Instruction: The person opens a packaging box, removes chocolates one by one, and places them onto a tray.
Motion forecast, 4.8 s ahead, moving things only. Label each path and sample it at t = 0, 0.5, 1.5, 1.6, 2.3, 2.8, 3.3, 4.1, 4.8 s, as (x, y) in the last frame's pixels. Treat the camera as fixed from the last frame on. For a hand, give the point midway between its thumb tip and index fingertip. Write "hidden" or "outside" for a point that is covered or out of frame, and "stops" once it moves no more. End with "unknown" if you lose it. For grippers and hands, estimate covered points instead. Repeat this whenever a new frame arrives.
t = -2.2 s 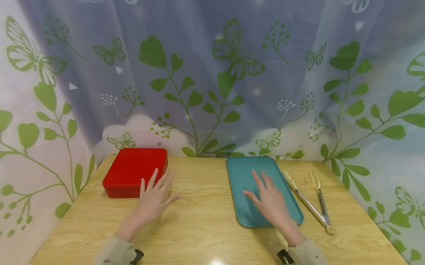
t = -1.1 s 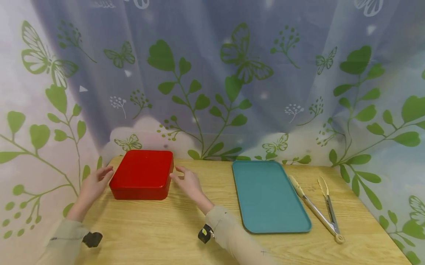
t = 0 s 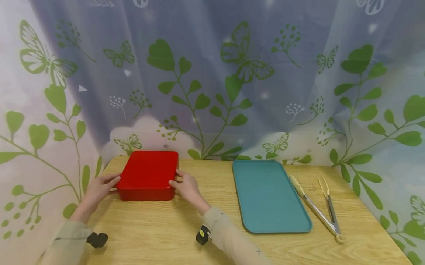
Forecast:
red square box base: (147, 194) (159, 196) (188, 201) (191, 202) (206, 209) (211, 218) (212, 231) stops
red square box lid: (149, 170) (162, 172) (189, 175) (192, 175) (207, 180) (211, 188) (211, 196) stops
left hand: (126, 172) (138, 174) (166, 177) (168, 177) (182, 183) (186, 190) (185, 198) (186, 188) (186, 188)
right hand: (176, 173) (187, 175) (214, 179) (217, 180) (231, 185) (236, 193) (238, 202) (242, 187) (239, 189)

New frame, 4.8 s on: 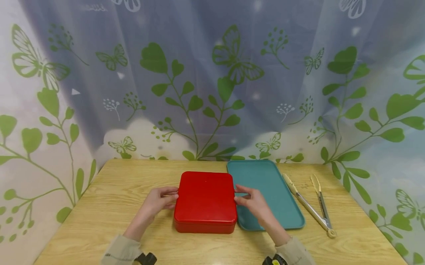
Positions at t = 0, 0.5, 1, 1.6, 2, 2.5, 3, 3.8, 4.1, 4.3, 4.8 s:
red square box lid: (206, 197) (206, 197) (207, 194) (207, 188) (205, 182) (205, 178) (206, 188) (200, 187) (182, 184) (164, 183) (134, 193)
left hand: (181, 189) (181, 189) (181, 186) (180, 180) (176, 173) (174, 173) (179, 178) (174, 180) (156, 178) (140, 178) (113, 188)
right hand: (234, 188) (233, 189) (234, 186) (235, 181) (235, 178) (234, 184) (233, 183) (228, 184) (211, 181) (194, 181) (164, 189)

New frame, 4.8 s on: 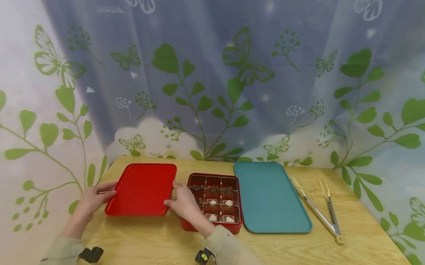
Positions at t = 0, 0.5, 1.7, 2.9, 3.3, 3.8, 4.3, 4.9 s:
red square box lid: (143, 189) (136, 198) (140, 202) stops
metal tongs with yellow tips: (322, 211) (322, 211) (322, 211) (322, 211) (318, 209) (317, 207) (319, 192) (304, 180)
left hand: (122, 184) (117, 193) (150, 174) (194, 186) stops
right hand: (171, 187) (163, 199) (186, 179) (309, 178) (312, 192) (310, 192) (310, 178) (292, 164)

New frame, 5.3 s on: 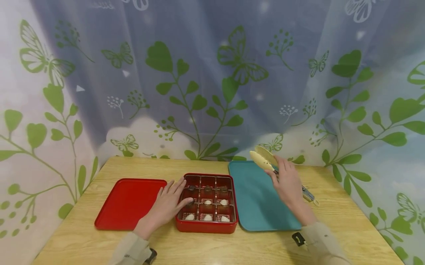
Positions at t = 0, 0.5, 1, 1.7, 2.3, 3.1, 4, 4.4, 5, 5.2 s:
metal tongs with yellow tips: (284, 176) (258, 166) (228, 161) (203, 160) (209, 161) (237, 160) (273, 166) (274, 167) stops
dark chocolate piece: (192, 188) (192, 188) (192, 188) (192, 188) (191, 186) (202, 167) (239, 162) (241, 170) (239, 173) (239, 173)
right hand: (267, 162) (237, 159) (208, 165) (195, 171) (197, 172) (219, 161) (252, 159) (252, 164) stops

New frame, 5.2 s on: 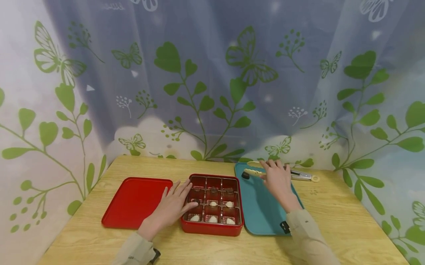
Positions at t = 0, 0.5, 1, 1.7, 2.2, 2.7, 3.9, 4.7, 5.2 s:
metal tongs with yellow tips: (282, 173) (278, 170) (255, 166) (228, 162) (221, 165) (228, 165) (282, 168) (291, 174) (295, 176)
dark chocolate piece: (213, 191) (213, 191) (213, 191) (213, 191) (212, 189) (211, 186) (244, 164) (260, 174) (260, 176)
right hand: (258, 166) (253, 164) (232, 168) (217, 172) (216, 177) (218, 175) (258, 162) (267, 170) (271, 167)

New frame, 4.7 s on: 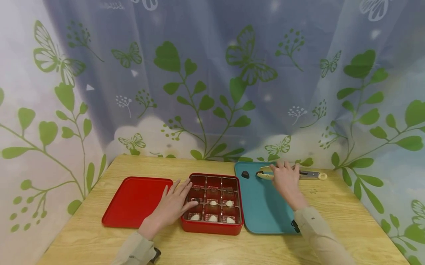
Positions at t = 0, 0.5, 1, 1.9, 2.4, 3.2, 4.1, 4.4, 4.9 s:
metal tongs with yellow tips: (291, 174) (295, 175) (296, 178) (273, 168) (252, 163) (243, 167) (285, 169) (305, 178) (317, 183)
brown chocolate piece: (229, 190) (229, 190) (229, 190) (229, 190) (229, 190) (228, 188) (245, 163) (266, 162) (278, 167)
right hand: (267, 170) (271, 167) (271, 167) (246, 167) (234, 173) (231, 176) (261, 162) (282, 165) (289, 168)

